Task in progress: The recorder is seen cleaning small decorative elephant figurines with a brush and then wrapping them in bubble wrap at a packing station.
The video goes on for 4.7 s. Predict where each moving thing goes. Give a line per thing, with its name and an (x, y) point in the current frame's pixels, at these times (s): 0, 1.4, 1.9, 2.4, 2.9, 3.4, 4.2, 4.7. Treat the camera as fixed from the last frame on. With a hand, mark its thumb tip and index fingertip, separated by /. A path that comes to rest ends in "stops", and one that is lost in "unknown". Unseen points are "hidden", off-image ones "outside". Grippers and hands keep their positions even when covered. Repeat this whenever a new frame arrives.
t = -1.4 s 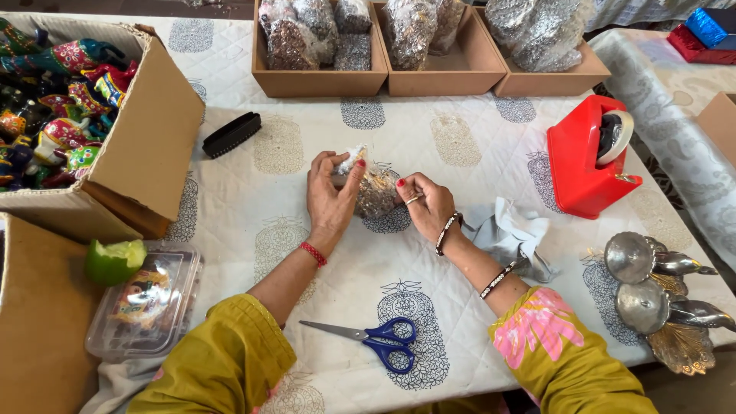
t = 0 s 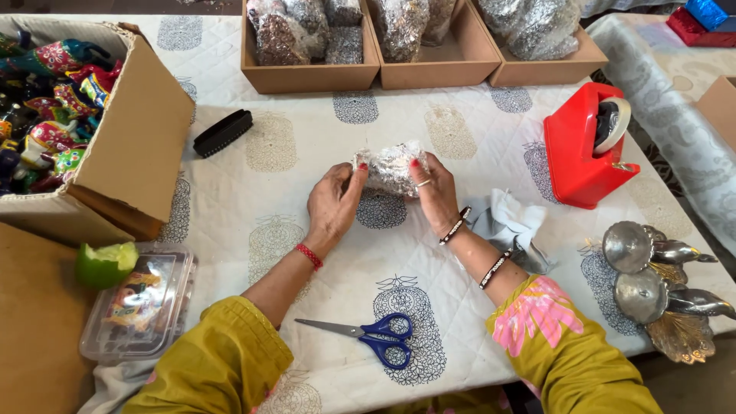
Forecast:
bubble-wrapped figurine: (391, 170) (380, 183) (381, 179) (382, 183) (408, 154) (464, 14) (446, 28) (446, 25)
left hand: (364, 169)/(349, 196) (373, 178)/(362, 168) (373, 181)/(358, 144) (376, 180)/(371, 159) (386, 188)/(363, 150) (387, 191)/(377, 160) (393, 194)/(389, 179) (392, 195)/(389, 181)
right hand: (420, 161)/(406, 158) (394, 177)/(401, 151) (397, 179)/(410, 148) (405, 173)/(401, 156) (435, 141)/(432, 129) (492, 9)/outside (466, 19)/(472, 8) (458, 22)/(469, 12)

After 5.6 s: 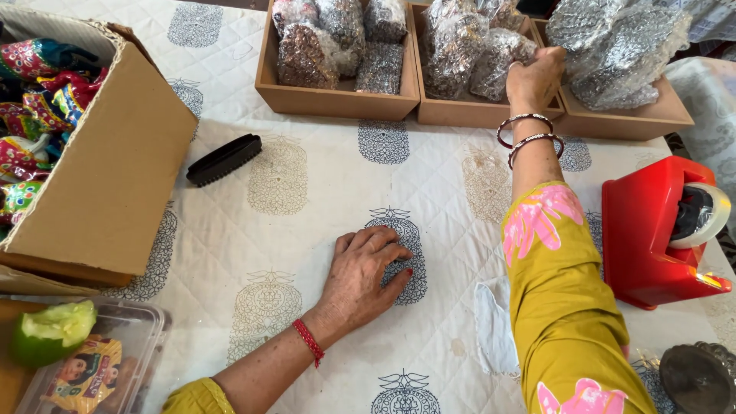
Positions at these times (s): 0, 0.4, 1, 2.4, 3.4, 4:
bubble-wrapped figurine: (501, 63) (504, 49) (502, 54) (516, 87) stops
pale blue-white cloth: (496, 325) (496, 325) (496, 325) (496, 325) (496, 325) (538, 361)
left hand: (405, 277)/(404, 257) (406, 277)/(404, 257) (407, 277)/(406, 257) (421, 305)/(422, 286) (408, 296)/(409, 280) (411, 306)/(414, 283)
right hand: (519, 70)/(536, 55) (509, 80)/(516, 60) (499, 86)/(499, 78) (526, 97)/(523, 115) (473, 304)/(480, 255) (469, 289)/(484, 287)

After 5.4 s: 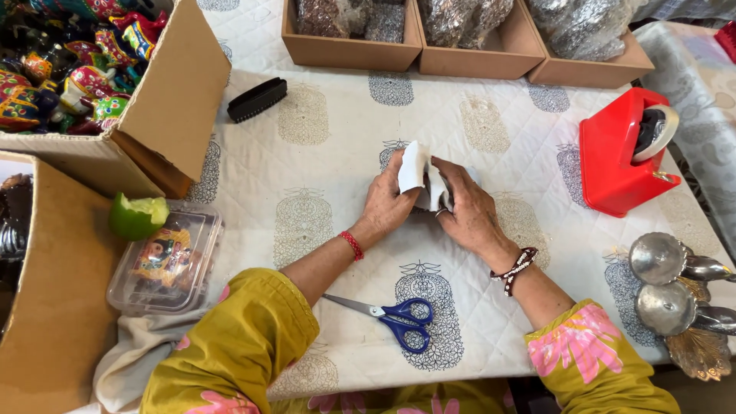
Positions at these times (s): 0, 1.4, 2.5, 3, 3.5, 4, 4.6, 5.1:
pale blue-white cloth: (421, 178) (429, 191) (448, 183) stops
blue-handled scissors: (383, 313) (383, 313) (403, 325) (386, 251) (262, 164) (242, 163) (267, 173) (281, 170)
left hand: (418, 183)/(415, 149) (428, 200)/(426, 218) (403, 352)/(427, 320) (397, 260)/(400, 236) (249, 127)/(232, 133) (212, 149)/(198, 123) (266, 166)/(261, 150) (282, 183)/(285, 170)
right hand: (443, 207)/(436, 160) (435, 221)/(419, 175) (451, 197)/(443, 170) stops

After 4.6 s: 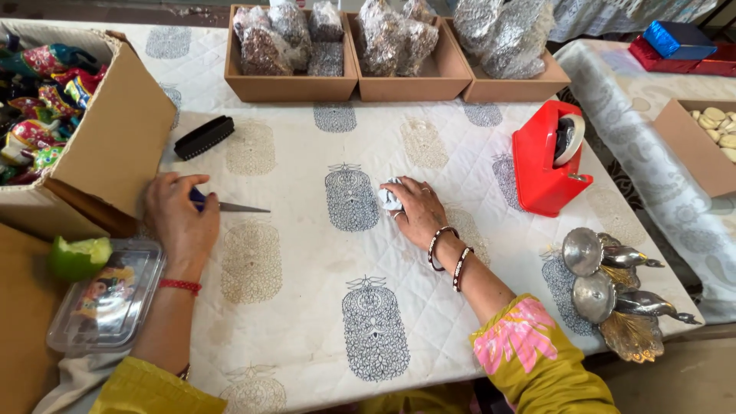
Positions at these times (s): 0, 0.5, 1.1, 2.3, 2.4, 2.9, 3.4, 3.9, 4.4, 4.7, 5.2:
pale blue-white cloth: (391, 198) (390, 198) (390, 198) (395, 199) (395, 200) (393, 198) (393, 202) (396, 200) (394, 195) (418, 178) (428, 176)
blue-handled scissors: (214, 205) (229, 201) (202, 197) (202, 212) stops
gold figurine on a base: hidden hidden hidden outside outside outside outside (335, 210) (354, 209) stops
left hand: (212, 199)/(205, 184) (229, 213)/(232, 200) (215, 207)/(192, 200) outside outside outside outside (336, 249)/(359, 245) (348, 236)/(353, 206) (368, 234)/(349, 184) (357, 237)/(353, 205)
right hand: (397, 215)/(384, 188) (398, 216)/(385, 190) (396, 215)/(384, 190) (387, 213)/(388, 191) (387, 212)/(388, 191) (389, 212)/(387, 189) (388, 214)/(386, 191) (392, 213)/(389, 188) (399, 214)/(388, 187) (410, 190)/(410, 169) (416, 186)/(434, 155)

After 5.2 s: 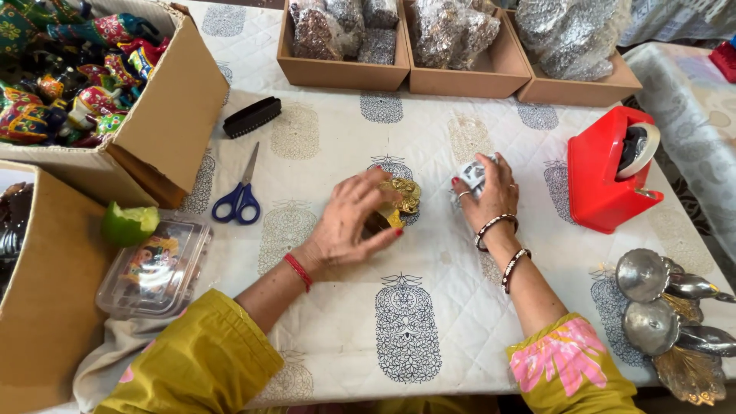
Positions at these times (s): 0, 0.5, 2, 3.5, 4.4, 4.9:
pale blue-white cloth: (473, 176) (468, 180) (494, 181) stops
black brush: (252, 117) (258, 114) (437, 176) (424, 187) (422, 187) (403, 195)
left hand: (394, 231)/(394, 198) (264, 136)/(238, 105) (407, 223)/(384, 163) (406, 236)/(366, 166) stops
right hand: (458, 184)/(481, 154) (453, 188)/(469, 166) (450, 188)/(456, 170) (426, 203)/(434, 188) (424, 202)/(431, 188) (415, 211)/(422, 193)

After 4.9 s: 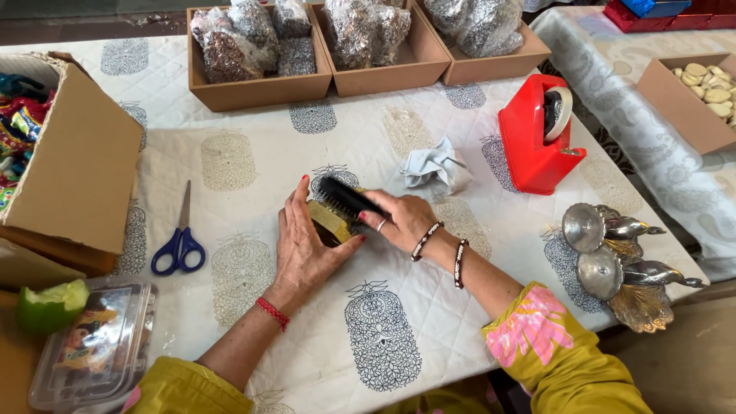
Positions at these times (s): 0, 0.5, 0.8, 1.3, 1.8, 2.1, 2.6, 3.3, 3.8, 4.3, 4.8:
black brush: (351, 201) (349, 202) (350, 202) (356, 197) (369, 188) (362, 192) (368, 188) (365, 191) (351, 206) (349, 205) (365, 191)

